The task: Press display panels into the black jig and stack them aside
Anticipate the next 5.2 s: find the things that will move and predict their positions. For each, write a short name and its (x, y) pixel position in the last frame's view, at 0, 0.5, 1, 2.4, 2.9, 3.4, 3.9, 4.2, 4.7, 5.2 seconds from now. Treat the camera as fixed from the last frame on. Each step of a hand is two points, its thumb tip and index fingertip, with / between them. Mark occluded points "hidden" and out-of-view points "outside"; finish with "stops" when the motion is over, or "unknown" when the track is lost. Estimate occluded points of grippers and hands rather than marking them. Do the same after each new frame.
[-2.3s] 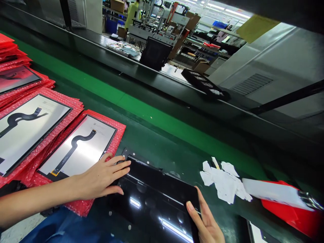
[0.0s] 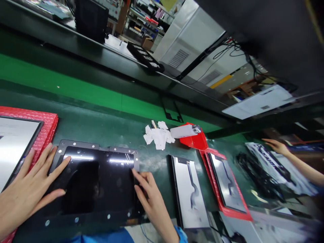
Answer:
black display panel: (95, 181) (90, 186) (94, 180) (100, 186) (101, 176) (99, 180) (92, 185) (96, 182) (101, 185) (96, 181)
right hand: (137, 186)/(134, 168) (135, 205)/(134, 164) (136, 172)/(137, 154) unknown

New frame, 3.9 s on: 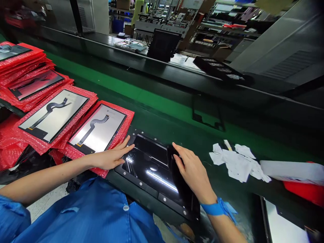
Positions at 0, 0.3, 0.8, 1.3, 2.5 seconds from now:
black display panel: (154, 170) (158, 170) (163, 173) (161, 167) (160, 152)
left hand: (125, 159)/(135, 144) (127, 164)/(135, 144) (134, 159)/(135, 143) (138, 158)/(134, 147) (134, 135)/(132, 126)
right hand: (176, 155)/(173, 144) (178, 155)/(171, 143) (179, 150)/(174, 142) (184, 154)/(180, 151) (227, 158)/(214, 150)

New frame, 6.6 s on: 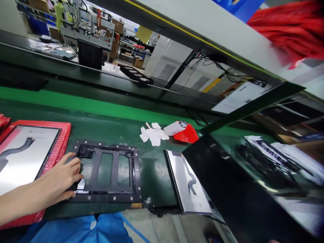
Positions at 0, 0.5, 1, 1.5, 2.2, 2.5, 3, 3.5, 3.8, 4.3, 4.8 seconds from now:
black display panel: (175, 180) (165, 177) (135, 171) (108, 165) (107, 166) (107, 169) (105, 173) (110, 174) (106, 175) (107, 165) (103, 165)
thin black plastic frame: (105, 170) (106, 169) (82, 161) hidden hidden hidden hidden hidden hidden hidden hidden
left hand: (78, 192)/(83, 178) (80, 205)/(84, 177) (76, 171)/(81, 164) (83, 175)/(85, 151) (83, 174)/(85, 151) (79, 169)/(84, 151) (76, 168)/(84, 154) (77, 187)/(84, 154) (75, 189)/(84, 155) (86, 166)/(86, 141) (89, 169)/(88, 140)

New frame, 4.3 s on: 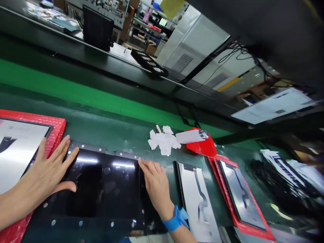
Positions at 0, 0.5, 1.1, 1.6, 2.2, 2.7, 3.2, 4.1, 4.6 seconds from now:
black display panel: (104, 186) (101, 173) (97, 188) (98, 196) (57, 240) outside (68, 91) hidden hidden
bunch of display panels with ribbon cables: (18, 152) (18, 152) (18, 152) (18, 152) (18, 152) (18, 152) (18, 152) (29, 156) (29, 114)
bunch of red bubble wrap sleeves: (29, 159) (29, 159) (29, 159) (29, 159) (29, 159) (29, 159) (29, 159) outside outside
left hand: (77, 180)/(79, 148) (81, 185)/(82, 146) (57, 200)/(70, 167) (57, 200)/(68, 171) (63, 223)/(63, 171) (66, 204)/(68, 174) (57, 75)/(61, 78) outside outside
right hand: (147, 169)/(138, 160) (141, 170)/(134, 158) (138, 213)/(145, 175) (142, 198)/(137, 182) (117, 162)/(107, 150) (115, 158)/(109, 146) (144, 160)/(140, 146) (6, 151)/(21, 145) outside

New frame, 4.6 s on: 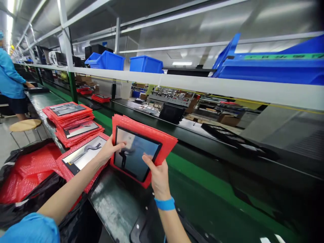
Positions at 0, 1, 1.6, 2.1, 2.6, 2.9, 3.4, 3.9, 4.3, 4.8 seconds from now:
bunch of display panels with ribbon cables: (135, 154) (129, 160) (126, 156) (124, 154) (128, 156) (136, 163) (131, 160) (131, 155) (132, 153) (132, 152)
bunch of red bubble wrap sleeves: (142, 147) (135, 124) hidden hidden (68, 200) hidden hidden hidden hidden hidden
left hand: (126, 145)/(123, 136) (122, 105)/(123, 106) unknown
right hand: (143, 156)/(149, 149) (137, 157)/(147, 150) (137, 155)/(141, 155) (136, 156)/(140, 157) (137, 158)/(140, 160) (145, 164)/(147, 160) (129, 179)/(142, 168) (152, 159)/(148, 158) (149, 163)/(147, 165) (147, 156)/(145, 154)

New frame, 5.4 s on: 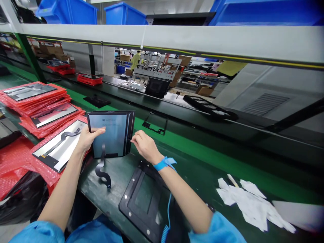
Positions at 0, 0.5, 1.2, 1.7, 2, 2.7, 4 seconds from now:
right hand: (133, 141)/(131, 142) (130, 137)/(129, 139) (126, 136)/(126, 138) (181, 170)/(180, 171) (131, 142)/(129, 145) (131, 139)/(125, 135) (129, 137)/(125, 138)

